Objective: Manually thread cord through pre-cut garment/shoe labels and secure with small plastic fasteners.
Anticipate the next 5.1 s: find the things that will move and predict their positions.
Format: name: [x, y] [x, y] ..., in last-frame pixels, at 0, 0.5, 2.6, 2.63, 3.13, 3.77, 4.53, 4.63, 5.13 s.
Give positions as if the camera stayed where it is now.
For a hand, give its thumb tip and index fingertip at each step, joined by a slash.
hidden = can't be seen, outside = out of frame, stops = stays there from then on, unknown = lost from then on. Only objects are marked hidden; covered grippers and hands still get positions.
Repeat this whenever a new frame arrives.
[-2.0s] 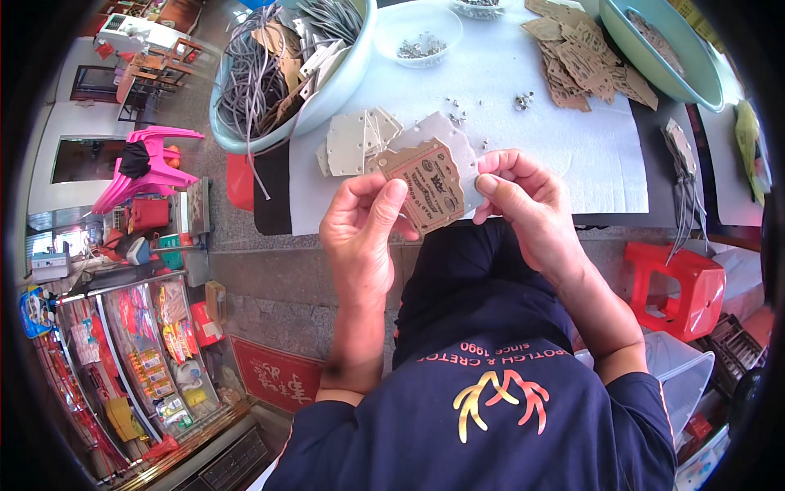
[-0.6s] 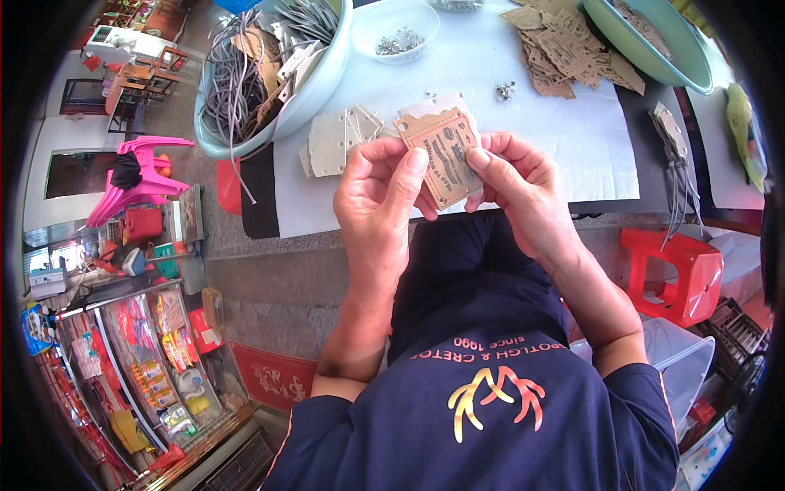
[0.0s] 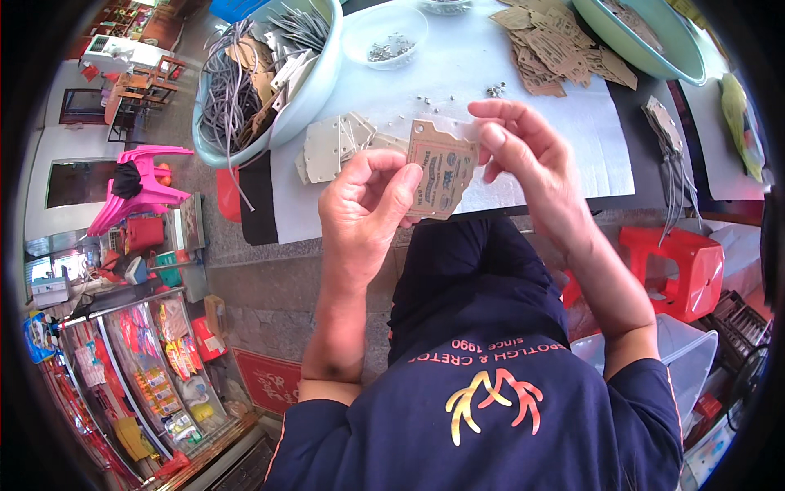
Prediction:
left hand: [408, 168]/[406, 163] [418, 168]/[425, 166] [430, 175]/[454, 162] [427, 173]/[454, 160] [404, 168]/[454, 154] [407, 167]/[459, 165] [408, 166]/[458, 162] [413, 166]/[456, 162] [418, 169]/[449, 160]
right hand: [486, 130]/[468, 122] [454, 131]/[449, 145] [495, 174]/[489, 151] [495, 176]/[489, 152] [507, 177]/[507, 150] [494, 179]/[499, 154] [487, 178]/[492, 153] [486, 178]/[491, 154] [488, 178]/[485, 159]

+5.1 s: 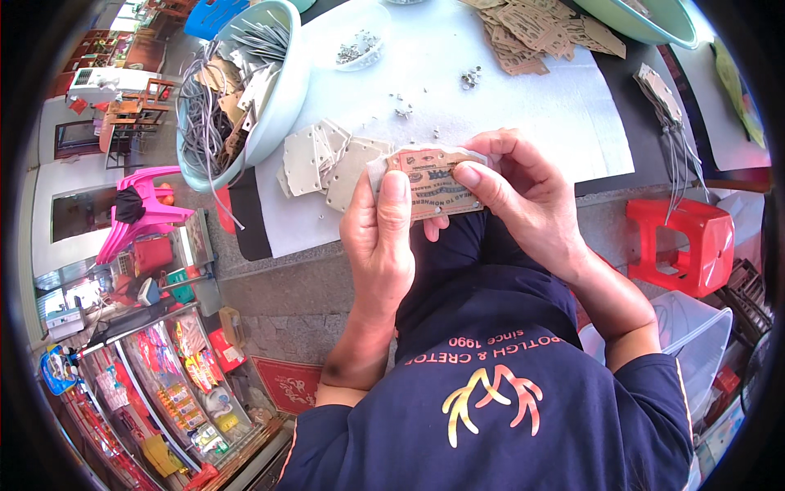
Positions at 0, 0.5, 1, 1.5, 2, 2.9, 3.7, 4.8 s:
left hand: [385, 175]/[421, 161] [377, 183]/[426, 159] [384, 193]/[439, 185] [374, 191]/[429, 180] [369, 188]/[418, 169] [372, 223]/[382, 207] [364, 208]/[375, 191] [467, 173]/[472, 163]
right hand: [464, 175]/[462, 154] [477, 175]/[471, 153] [483, 193]/[491, 169] [478, 180]/[475, 164] [473, 179]/[472, 163] [432, 146]/[438, 136] [427, 126]/[426, 124] [470, 151]/[453, 145]

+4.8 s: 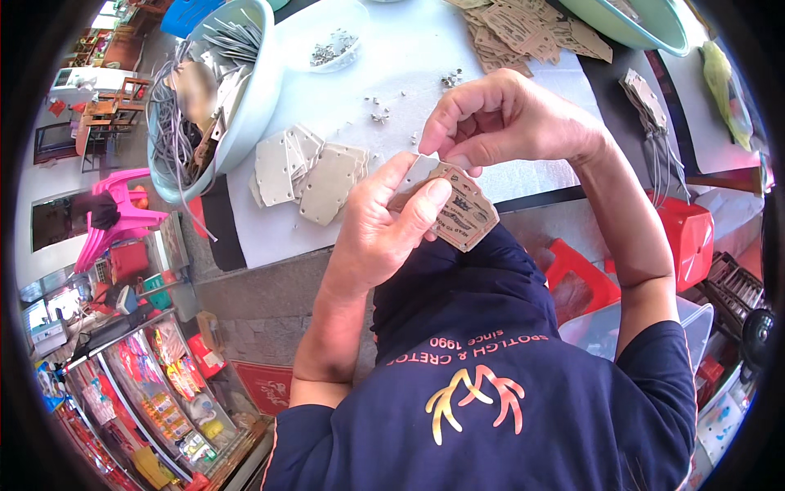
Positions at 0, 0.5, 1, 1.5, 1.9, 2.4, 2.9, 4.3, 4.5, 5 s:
left hand: [446, 187]/[452, 175] [440, 186]/[447, 174] [443, 190]/[441, 188] [439, 197]/[438, 194] [439, 188]/[442, 182] [436, 179]/[435, 175] [433, 172]/[429, 174] [421, 156]/[412, 141] [422, 156]/[413, 135] [425, 152]/[420, 138]
right hand: [450, 163]/[432, 156] [448, 161]/[440, 155] [461, 164]/[453, 159] [458, 175]/[454, 172] [461, 179]/[459, 169] [451, 150]/[452, 157] [452, 164]/[448, 157] [438, 150]/[432, 141] [441, 155]/[435, 147] [445, 147]/[441, 141]

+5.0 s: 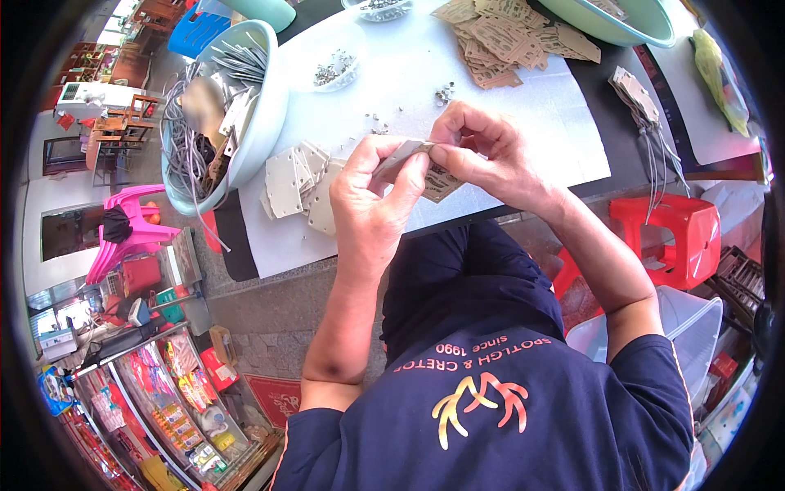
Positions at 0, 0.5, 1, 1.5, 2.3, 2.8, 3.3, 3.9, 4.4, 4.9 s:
left hand: [421, 161]/[416, 148] [417, 163]/[411, 155] [418, 159]/[411, 148] [415, 163]/[409, 148] [413, 162]/[405, 148] [421, 170]/[410, 156] [426, 173]/[415, 165] [425, 162]/[408, 162] [418, 153]/[415, 142] [417, 163]/[415, 150]
right hand: [439, 156]/[436, 151] [432, 163]/[434, 158] [436, 154]/[431, 149] [429, 157]/[422, 159] [433, 138]/[421, 148] [434, 151]/[418, 161] [436, 158]/[426, 166] [447, 168]/[432, 161] [434, 151]/[423, 147] [438, 160]/[428, 151]

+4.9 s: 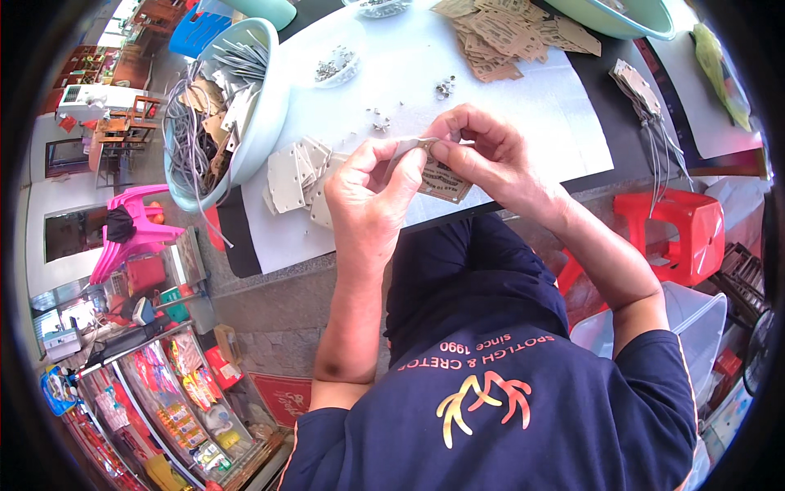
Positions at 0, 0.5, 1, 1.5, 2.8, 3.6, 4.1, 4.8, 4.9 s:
small silver fastener pin: hidden [430, 153] [447, 186] hidden hidden hidden hidden hidden hidden
left hand: [418, 155]/[416, 143] [424, 166]/[423, 154] [435, 194]/[440, 186] [439, 204]/[444, 198] [419, 177]/[423, 172] [433, 170]/[434, 159] [432, 172]/[430, 162] stops
right hand: [439, 152]/[429, 144] [443, 157]/[432, 149] [456, 183]/[446, 168] [464, 86]/[461, 79] [466, 148]/[468, 139] [452, 170]/[450, 158] [450, 161]/[447, 144] [447, 158]/[444, 150] [444, 157]/[441, 150]

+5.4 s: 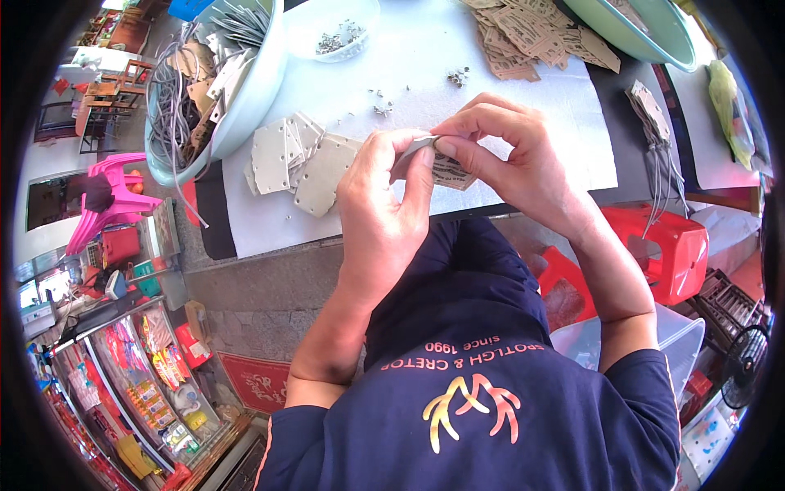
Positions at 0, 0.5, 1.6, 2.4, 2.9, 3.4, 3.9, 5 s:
small round fastener cap: hidden hidden [377, 145] [329, 196] [340, 177] [347, 162] [356, 159] hidden
left hand: [425, 154]/[424, 140] [430, 160]/[425, 144] [413, 167]/[415, 150] [352, 218]/[347, 189] [364, 201]/[359, 176] [372, 187]/[366, 161] [381, 189]/[370, 155] unknown
right hand: [450, 147]/[443, 134] [454, 156]/[461, 144] [437, 171]/[431, 170] [431, 129]/[436, 123] [433, 125]/[436, 116] [471, 121]/[478, 119] [459, 123]/[470, 114] [460, 116]/[460, 110]

